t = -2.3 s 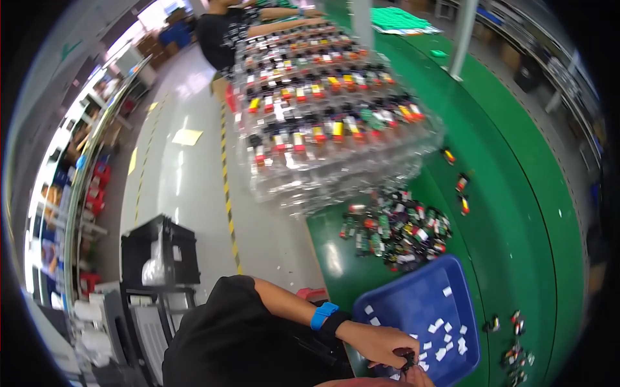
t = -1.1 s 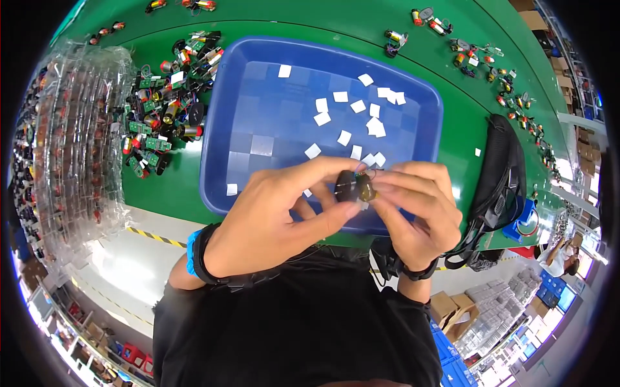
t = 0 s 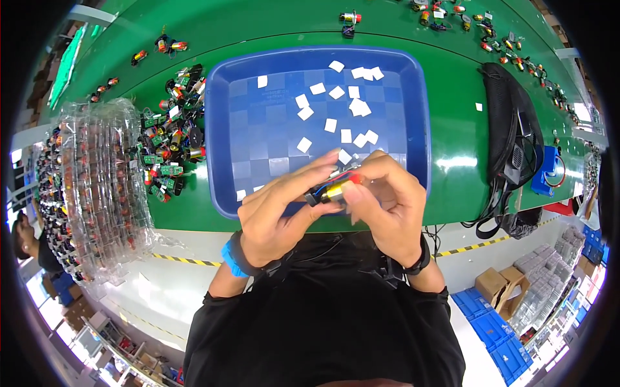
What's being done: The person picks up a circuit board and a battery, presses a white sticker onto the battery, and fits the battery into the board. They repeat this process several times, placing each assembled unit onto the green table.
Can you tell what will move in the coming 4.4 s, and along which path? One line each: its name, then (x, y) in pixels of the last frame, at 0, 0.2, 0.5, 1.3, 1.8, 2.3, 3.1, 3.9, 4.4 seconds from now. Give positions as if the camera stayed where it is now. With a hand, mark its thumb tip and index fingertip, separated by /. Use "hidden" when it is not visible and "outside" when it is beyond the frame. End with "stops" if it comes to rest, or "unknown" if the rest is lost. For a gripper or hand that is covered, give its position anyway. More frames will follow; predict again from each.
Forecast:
circuit board with battery: (334, 189) (337, 185) (343, 186) (318, 199) (323, 195) (341, 154) (339, 158) (374, 111) (307, 58)
left hand: (334, 203)/(324, 168) (339, 202)/(331, 167) (341, 198)/(338, 166) (293, 184)/(298, 174) (294, 171)/(294, 169) (303, 156)/(309, 149) (295, 159)/(294, 163) (349, 120)/(341, 114) (297, 5)/outside
right hand: (339, 192)/(347, 184) (341, 185)/(348, 181) (348, 183)/(349, 180) (315, 216)/(323, 187) (312, 207)/(318, 190) (311, 188)/(323, 176) (333, 193)/(339, 181) (389, 208)/(391, 194) (380, 209)/(380, 198)

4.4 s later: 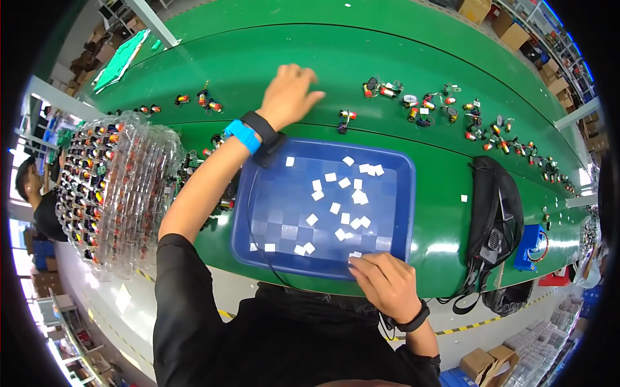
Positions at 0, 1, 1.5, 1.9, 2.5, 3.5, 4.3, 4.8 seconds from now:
circuit board with battery: (305, 149) (271, 96) stops
circuit board with battery: (346, 120) (340, 260) (342, 244) (339, 240) (320, 237) (303, 239) (354, 265) (363, 241)
white square sticker: (356, 255) (350, 257) (347, 258) (345, 255) (329, 247) (304, 259) hidden hidden
left hand: (325, 96)/(309, 81) (334, 274)/(329, 269) (325, 254)/(335, 239) (332, 259)/(336, 244) (319, 246)/(318, 238) (297, 232)/(299, 228) (339, 283)/(343, 263) (350, 247)/(352, 229)
right hand: (356, 269)/(356, 259) (354, 269)/(348, 260) (366, 265)/(358, 249) (351, 258)/(358, 248) (339, 251)/(347, 245) (362, 226)/(370, 208) (366, 266)/(361, 254) (366, 262)/(370, 237)

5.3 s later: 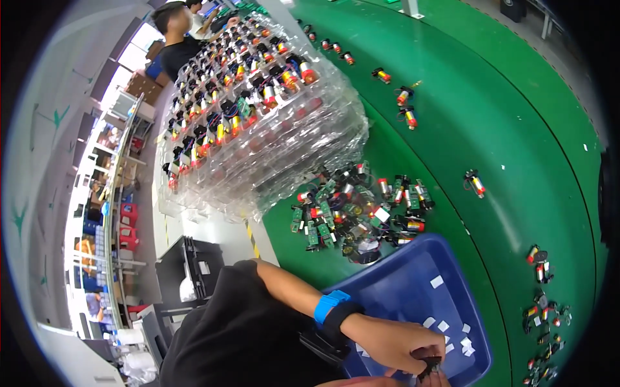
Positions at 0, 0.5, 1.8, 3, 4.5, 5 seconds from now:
circuit board with battery: (429, 366) (426, 368) (421, 373) (418, 372) (402, 365) (408, 350)
left hand: (426, 369)/(432, 363) (417, 385)/(429, 370) (410, 385)/(416, 371) (401, 377)/(429, 363) (371, 362)/(394, 367) (405, 337)/(420, 314)
right hand: (421, 381)/(428, 375) (434, 384)/(435, 379) (418, 384)/(424, 381) (411, 376)/(417, 378) (395, 369)/(398, 349) (414, 349)/(401, 336)

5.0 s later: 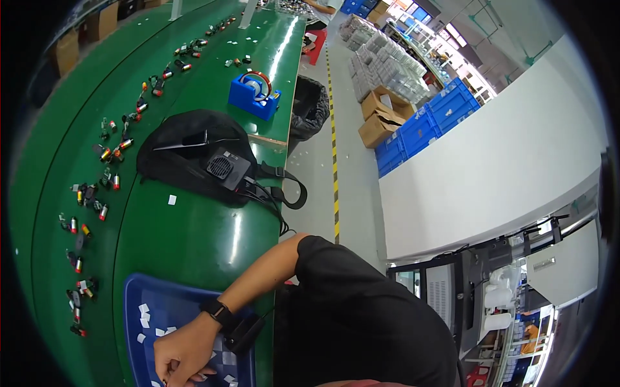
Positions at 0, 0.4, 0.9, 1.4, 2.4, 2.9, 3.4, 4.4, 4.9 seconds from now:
circuit board with battery: (190, 379) outside (178, 348) (174, 339) (170, 344) (186, 376) (166, 384) (109, 368) (106, 376)
circuit board with battery: (77, 330) (77, 330) (77, 330) (77, 330) (77, 330) (77, 330) (77, 330) (77, 330) (71, 316)
left hand: outside outside/(170, 385) (179, 364)/(182, 354) (176, 364)/(182, 353) (179, 367)/(177, 362) (192, 381)/(187, 373) (179, 386)/(181, 383) (110, 386)/(122, 386) (70, 316)/(64, 320)
right hand: outside (162, 385)/outside (187, 340)/(171, 343) (181, 325)/(169, 324) (184, 336)/(177, 335) (190, 371)/(180, 363) (181, 381)/(181, 372) (208, 361)/(196, 372) (203, 358)/(194, 367)

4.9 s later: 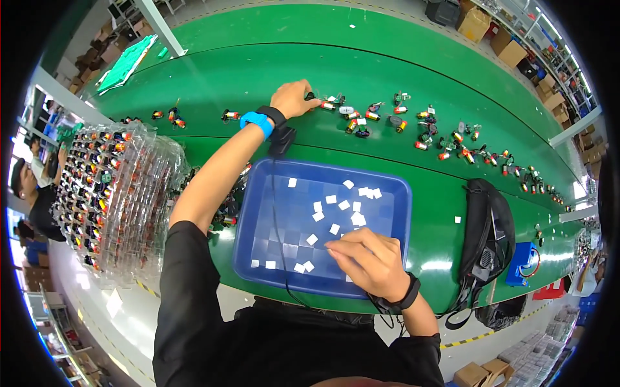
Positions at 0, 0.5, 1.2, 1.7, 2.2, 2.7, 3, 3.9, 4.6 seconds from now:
circuit board with battery: (268, 127) (251, 120) stops
circuit board with battery: (310, 97) (345, 218) (366, 222) (368, 209) (374, 230) (365, 235) (366, 241) (347, 230) (351, 227)
left hand: (315, 98)/(306, 88) (331, 222)/(340, 222) (349, 234)/(346, 221) (344, 217)/(340, 213) (351, 235)/(346, 229) (349, 238)/(342, 225) (348, 246)/(347, 224) (341, 240)/(350, 216) (340, 223)/(356, 211)
right hand: (336, 252)/(334, 246) (359, 226)/(352, 226) (368, 233)/(374, 224) (378, 214)/(378, 202) (366, 237)/(365, 220) (372, 228)/(373, 217) (363, 238)/(367, 230) (351, 236)/(356, 219) (357, 234)/(358, 223)

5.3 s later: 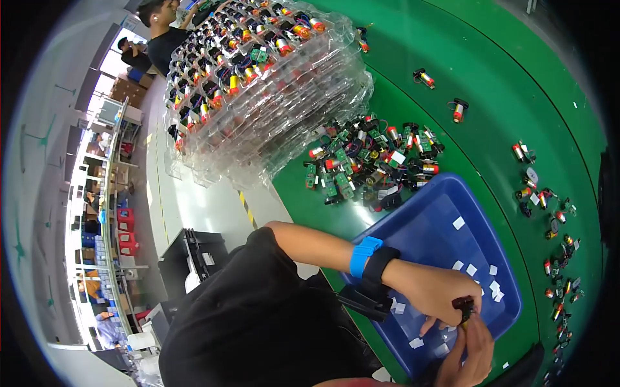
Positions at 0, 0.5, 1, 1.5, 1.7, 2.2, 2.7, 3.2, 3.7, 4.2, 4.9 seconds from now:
circuit board with battery: (464, 310) (465, 303) (470, 313) (466, 315) (471, 310) (455, 322) (439, 313) (500, 148) (497, 149) stops
circuit board with battery: hidden hidden hidden hidden hidden hidden (523, 167) (523, 167) (521, 155) (449, 325) (429, 338)
white square sticker: hidden hidden hidden hidden hidden hidden hidden hidden hidden (448, 349) (422, 352)
left hand: (454, 320)/(463, 317) (449, 322)/(464, 311) (465, 318)/(486, 303) (459, 317)/(482, 306) (464, 315)/(486, 301) (448, 328)/(464, 308) (434, 316)/(443, 300) (503, 147)/(491, 142) (517, 154)/(527, 147) (444, 334)/(440, 335) (420, 341)/(426, 335)
right hand: (468, 326)/(471, 322) (462, 320)/(473, 317) (456, 332)/(472, 327) (466, 327)/(463, 320) (461, 321)/(463, 318) (440, 337)/(458, 338) (429, 337)/(437, 337) (414, 358)/(420, 361) (421, 356)/(424, 359) (441, 347)/(467, 346) (436, 343)/(449, 339)

